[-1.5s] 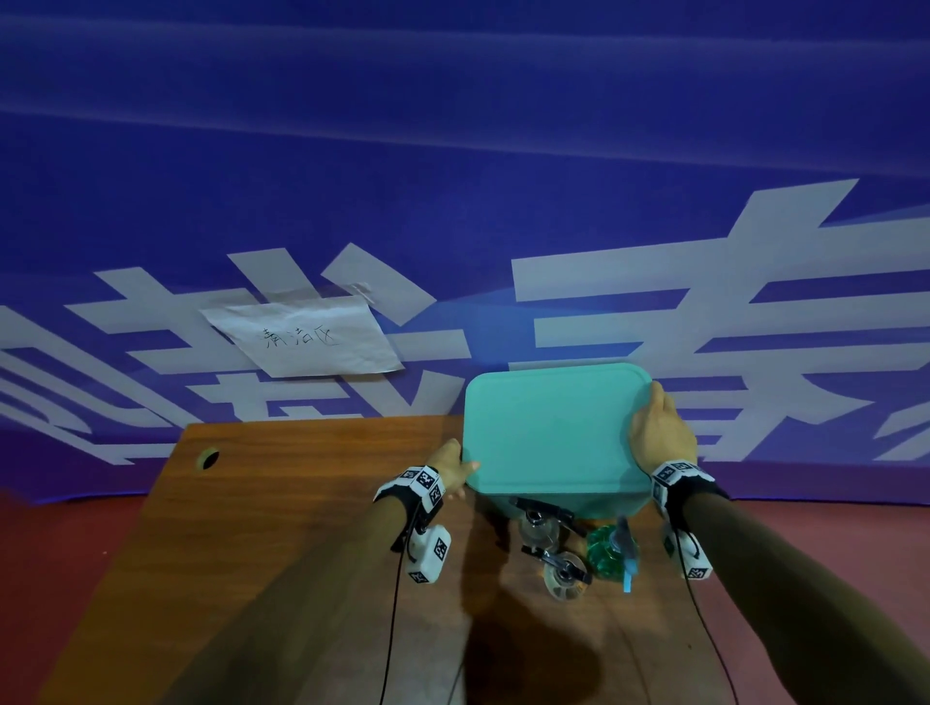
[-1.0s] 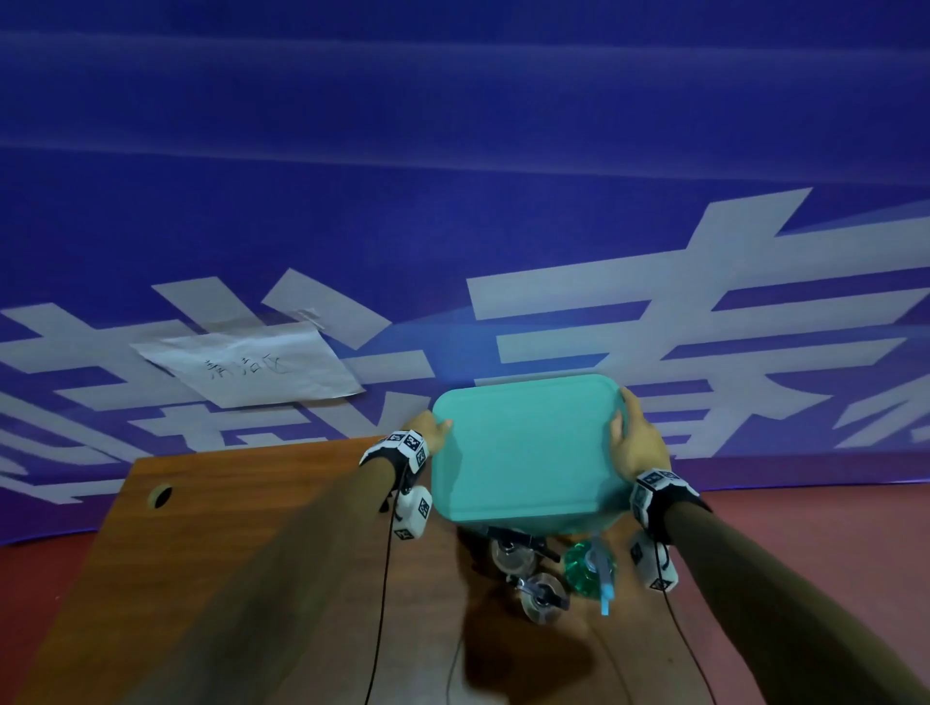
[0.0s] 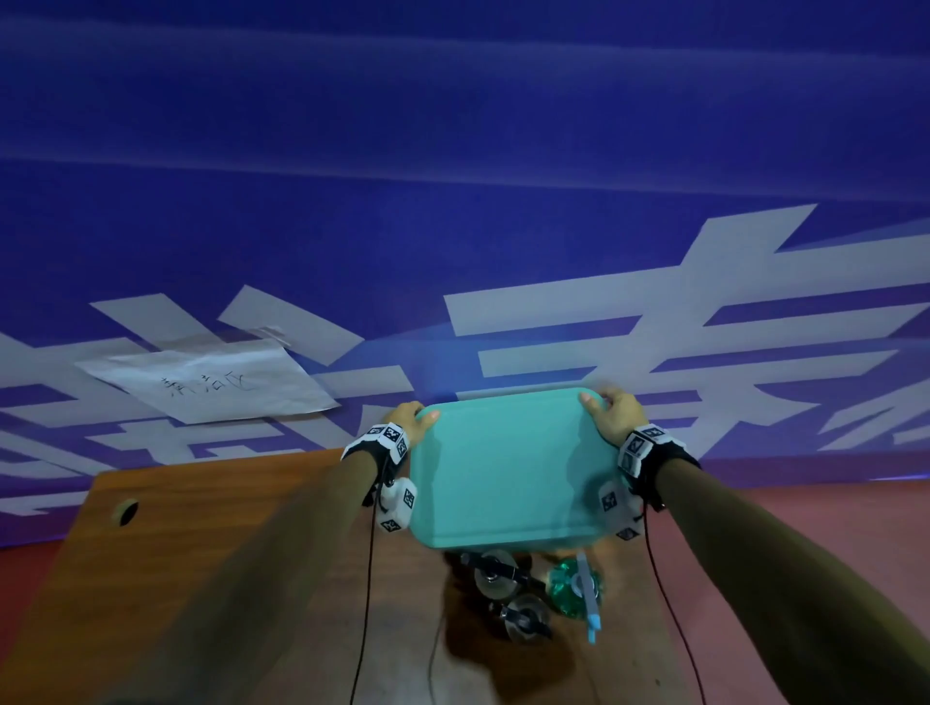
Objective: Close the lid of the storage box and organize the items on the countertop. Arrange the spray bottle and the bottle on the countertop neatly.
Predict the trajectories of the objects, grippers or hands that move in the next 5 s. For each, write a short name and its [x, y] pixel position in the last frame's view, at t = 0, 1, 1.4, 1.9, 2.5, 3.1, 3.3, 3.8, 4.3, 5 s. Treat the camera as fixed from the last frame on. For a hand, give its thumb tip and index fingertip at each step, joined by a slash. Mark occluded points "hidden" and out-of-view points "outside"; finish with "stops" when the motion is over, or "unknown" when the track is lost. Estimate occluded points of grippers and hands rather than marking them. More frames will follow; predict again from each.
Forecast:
tall clear spray bottle with black trigger: [496, 574] [499, 571] [497, 576] [411, 587] [248, 538] [243, 484] [247, 466] stops
green spray bottle with blue nozzle: [574, 587] [571, 588] [569, 587] [523, 570] [351, 495] [332, 482] [326, 463] [332, 462] [311, 453] [306, 464]
left hand: [438, 415]/[421, 418] [513, 574]/[498, 554] [492, 579]/[487, 572] [393, 577]/[388, 566] [211, 524]/[212, 512] [205, 457]/[199, 459] [214, 439]/[210, 438] [218, 442]/[216, 432] [246, 482]/[232, 446] [452, 643]/[457, 616]
right hand: [580, 396]/[596, 395] [560, 595]/[566, 536] [593, 616]/[573, 565] [478, 570]/[454, 556] [300, 487]/[295, 465] [279, 473]/[277, 458] [271, 457]/[274, 443] [282, 453]/[282, 437] [310, 469]/[317, 452] [499, 638]/[515, 615]

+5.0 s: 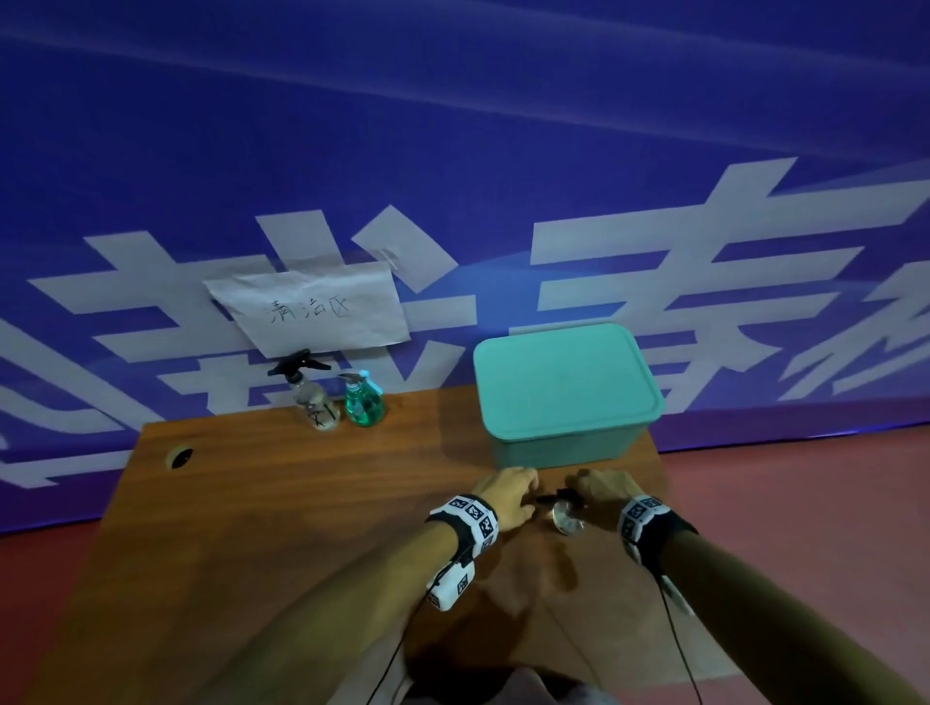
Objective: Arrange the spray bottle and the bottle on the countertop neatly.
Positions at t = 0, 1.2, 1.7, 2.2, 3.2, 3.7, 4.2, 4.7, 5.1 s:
small clear spray bottle with black trigger: [565, 513] [417, 408] [410, 409] [413, 413] [410, 409] [405, 400] hidden hidden hidden
left hand: [533, 505]/[534, 487] [345, 463]/[332, 433] [400, 428]/[392, 401] [410, 411]/[405, 405] [408, 416]/[409, 405] [380, 426]/[385, 417] [339, 408]/[334, 396] [360, 409]/[353, 390] [358, 406]/[350, 390]
right hand: [566, 504]/[575, 491] [412, 390]/[411, 387] [401, 386]/[409, 385] [409, 386]/[413, 383] [400, 390]/[409, 384] [396, 391]/[408, 379] [338, 381]/[342, 359] [351, 377]/[356, 374] [357, 392]/[351, 374]

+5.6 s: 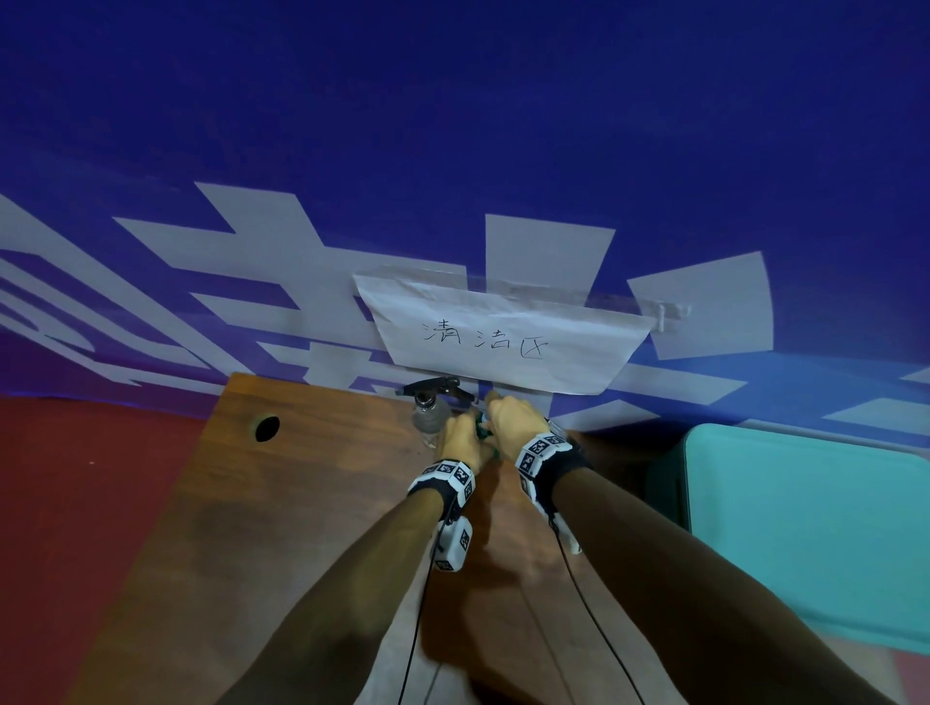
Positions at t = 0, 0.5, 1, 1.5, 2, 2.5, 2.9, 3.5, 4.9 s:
left hand: [489, 445]/[484, 430] [492, 448]/[487, 428] [487, 446]/[476, 421] [476, 454]/[472, 431] [433, 442]/[400, 408] [417, 428]/[416, 419] [433, 427]/[428, 414] [429, 422]/[424, 414] [456, 442]/[432, 403]
right hand: [494, 435]/[496, 410] [496, 434]/[497, 408] [497, 432]/[494, 408] [487, 431]/[490, 394] [433, 423]/[435, 375] [425, 414]/[425, 389] [424, 404]/[420, 380] [420, 401]/[428, 387] [543, 446]/[554, 452]

